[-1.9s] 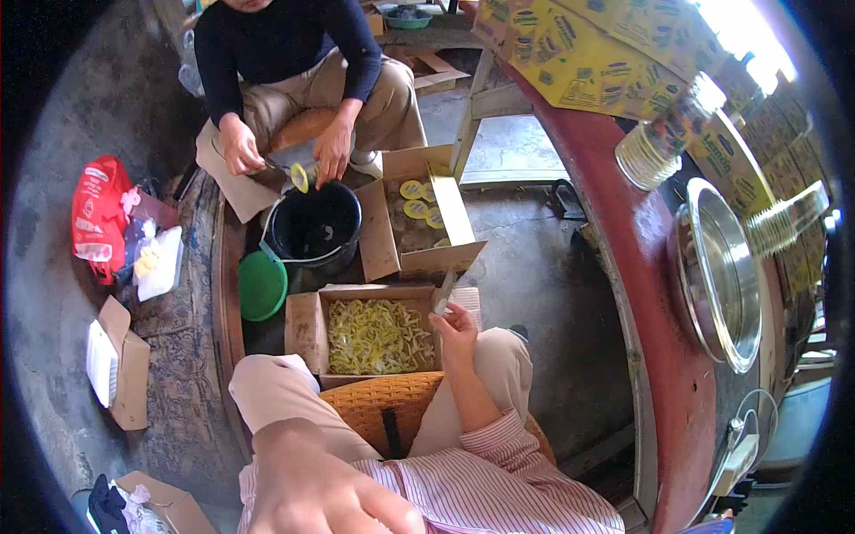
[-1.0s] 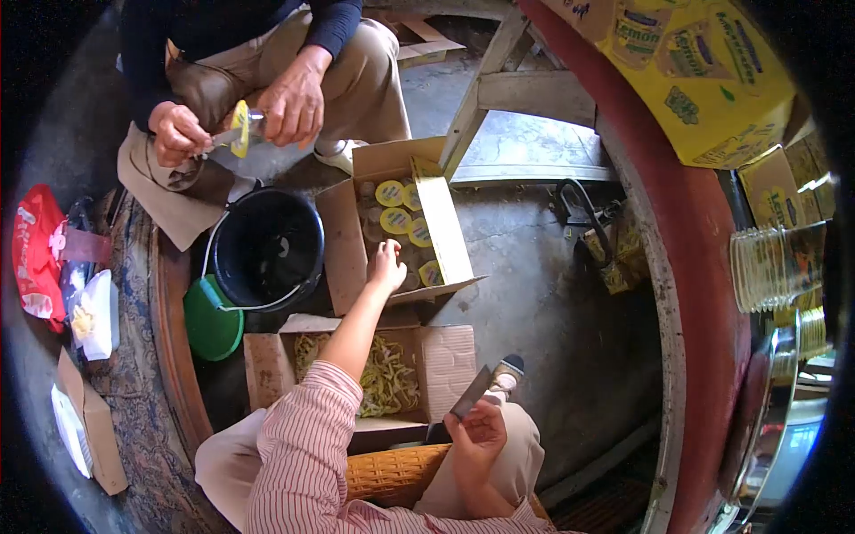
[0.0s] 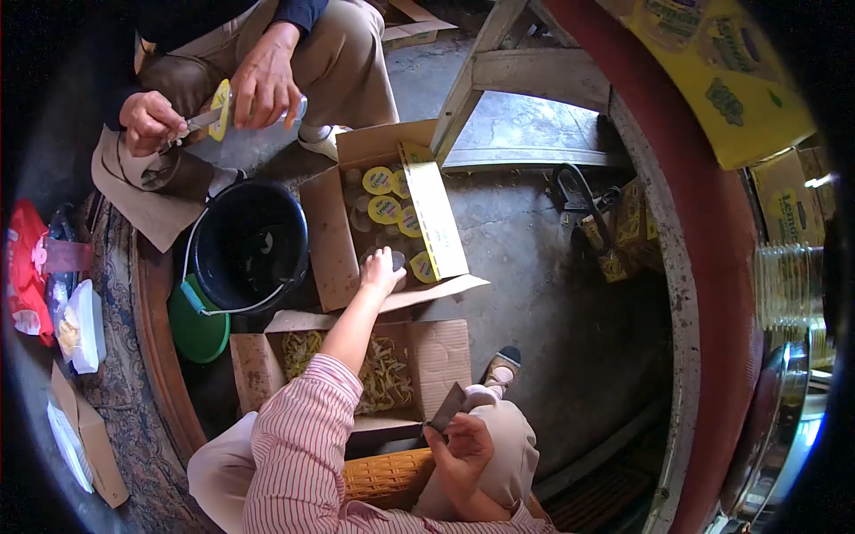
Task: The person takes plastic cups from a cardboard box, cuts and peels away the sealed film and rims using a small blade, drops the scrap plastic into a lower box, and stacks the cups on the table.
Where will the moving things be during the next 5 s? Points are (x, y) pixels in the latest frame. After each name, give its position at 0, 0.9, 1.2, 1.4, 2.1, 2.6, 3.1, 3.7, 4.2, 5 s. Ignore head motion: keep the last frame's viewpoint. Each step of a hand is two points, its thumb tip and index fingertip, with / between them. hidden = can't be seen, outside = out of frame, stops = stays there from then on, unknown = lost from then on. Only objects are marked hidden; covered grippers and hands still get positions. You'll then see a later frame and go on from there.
small knife with white handle: (446, 410) (430, 414) (423, 424) (379, 450) (278, 497) (246, 482) (244, 468) (254, 467) (253, 466) (275, 493)
plastic cup with yellow lemon seal: (394, 262) (270, 510) (266, 439) (236, 435) (250, 455) (250, 441) (253, 436) (259, 440) (257, 438) (252, 442)
left hand: (402, 273)/(388, 255) outside/(291, 487) (280, 444)/(275, 421) (261, 449)/(239, 419) (285, 465)/(234, 435) (285, 450)/(228, 420) (286, 450)/(232, 417) (293, 453)/(237, 421) (294, 455)/(239, 417) (284, 457)/(238, 420)
right hand: (424, 434)/(449, 417) (417, 436)/(434, 416) (412, 446)/(429, 427) (384, 467)/(393, 454) (303, 499)/(272, 496) (292, 496)/(264, 491) (293, 486)/(262, 479) (296, 485)/(263, 473) (299, 485)/(266, 473) (329, 505)/(297, 505)

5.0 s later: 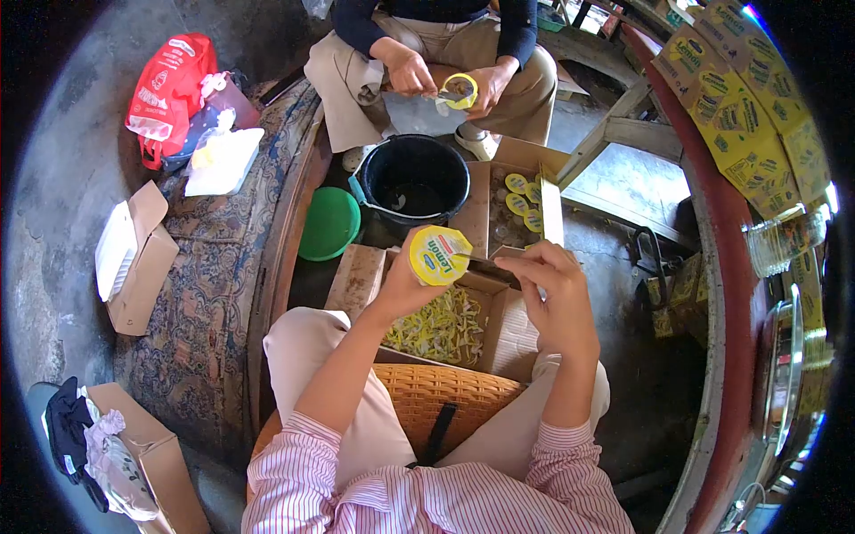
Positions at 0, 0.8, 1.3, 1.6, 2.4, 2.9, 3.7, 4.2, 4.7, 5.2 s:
small knife with white handle: (484, 262) (479, 275) (481, 276) (478, 277) (478, 278) (478, 276) (534, 235) (550, 231) stops
plastic cup with yellow lemon seal: (438, 256) (456, 278) (458, 279) (458, 281) (460, 279) (459, 279) (441, 256) (417, 206) (404, 212) (411, 207)
left hand: (456, 280)/(443, 233) (458, 316)/(464, 251) (460, 318)/(468, 252) (462, 318)/(469, 253) (464, 313)/(468, 254) (466, 314)/(468, 252) (452, 288)/(446, 235) (431, 216)/(417, 190) (419, 200)/(415, 199) (429, 203)/(410, 212)
right hand: (522, 280)/(506, 267) (504, 285)/(483, 277) (502, 288)/(480, 279) (503, 288)/(480, 280) (507, 283)/(485, 277) (515, 276)/(498, 271) (544, 250)/(542, 239) (552, 251)/(556, 239) stops

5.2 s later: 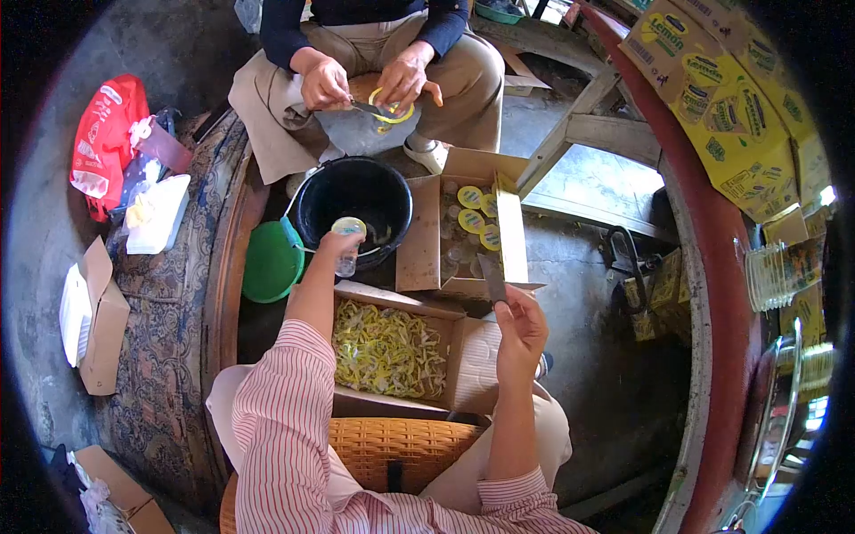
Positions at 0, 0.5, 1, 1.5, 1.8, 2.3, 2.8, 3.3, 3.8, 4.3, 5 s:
small knife with white handle: (494, 280) (493, 282) (497, 280) (505, 283) (521, 275) (519, 274) (529, 273) (542, 310) (418, 378) (451, 380) (421, 390)
plastic cup with yellow lemon seal: (347, 243) (349, 242) (353, 235) (350, 241) (353, 227) (347, 211) (358, 224) (349, 273) (348, 354) (359, 356) (373, 370)
left hand: (366, 238)/(349, 247) (360, 242)/(348, 246) (364, 244)/(336, 223) (342, 248)/(341, 233) (348, 244)/(339, 219) (341, 228)/(337, 209) (355, 250)/(346, 221) (356, 313)/(333, 249) (356, 393)/(331, 341) (370, 391)/(335, 341) (400, 401)/(385, 356)
right hand: (494, 307)/(502, 289) (493, 308)/(502, 288) (498, 307)/(508, 289) (505, 308)/(517, 286) (516, 307)/(540, 277) (516, 307)/(536, 281) (524, 308)/(545, 281) (523, 343)/(537, 320) (431, 387)/(432, 385) (446, 378)/(450, 377) (422, 394)/(422, 390)

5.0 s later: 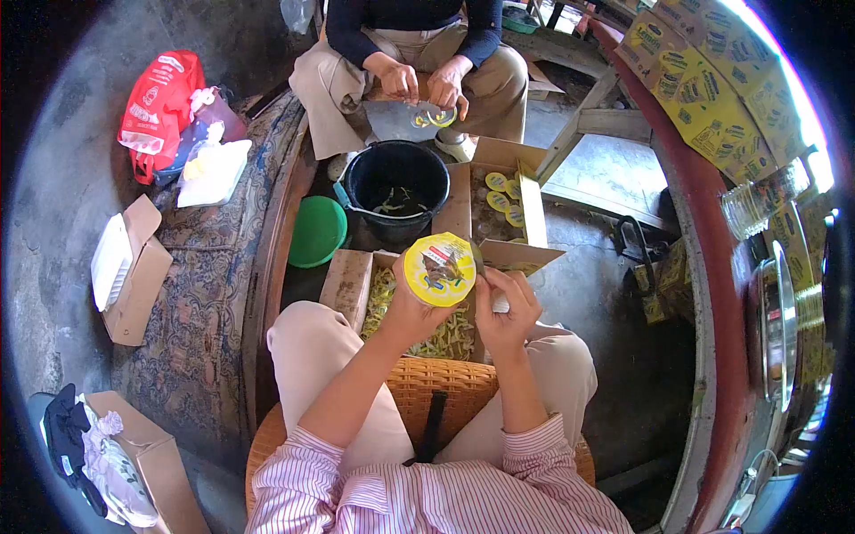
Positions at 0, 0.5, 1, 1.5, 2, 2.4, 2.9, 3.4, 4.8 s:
plastic cup with yellow lemon seal: (440, 270) (454, 281) (454, 293) (436, 269) (440, 273) (449, 282) (451, 281) (455, 277) (448, 286)
left hand: (461, 298)/(450, 257) (468, 311)/(442, 257) (460, 323)/(451, 267) (453, 305)/(427, 249) (458, 304)/(427, 248) (461, 315)/(435, 252) (459, 317)/(442, 256) (455, 315)/(449, 259) (465, 314)/(446, 254)

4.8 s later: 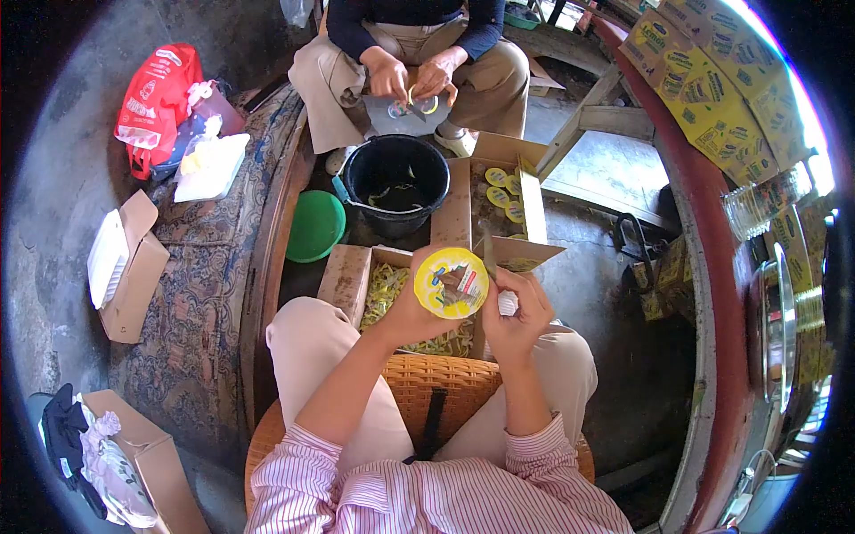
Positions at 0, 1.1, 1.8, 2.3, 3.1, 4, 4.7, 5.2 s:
left hand: (467, 311)/(449, 251) (464, 305)/(450, 253) (460, 307)/(458, 264) (458, 311)/(459, 269) (457, 318)/(457, 262) (468, 311)/(458, 262) (462, 304)/(459, 264) (457, 306)/(451, 256)

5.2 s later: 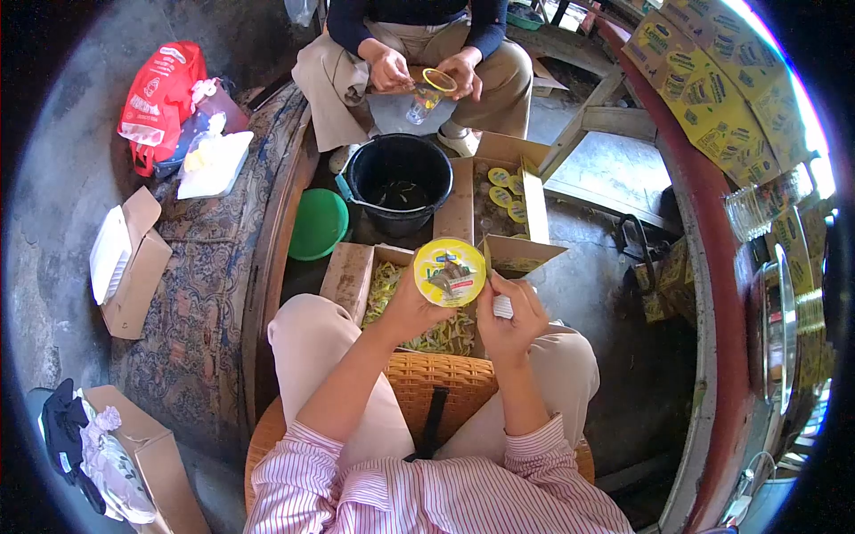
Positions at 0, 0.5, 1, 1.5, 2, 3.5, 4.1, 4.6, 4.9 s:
plastic cup with yellow lemon seal: (449, 272) (454, 282) (450, 283) (449, 282) (450, 289) (449, 282) (447, 294) (446, 272) (444, 272)
left hand: (460, 304)/(454, 254) (458, 316)/(460, 263) (463, 322)/(463, 269) (466, 314)/(454, 259) (463, 320)/(458, 264) (464, 316)/(458, 258) (462, 334)/(458, 269) (465, 306)/(443, 250) (468, 306)/(453, 256)

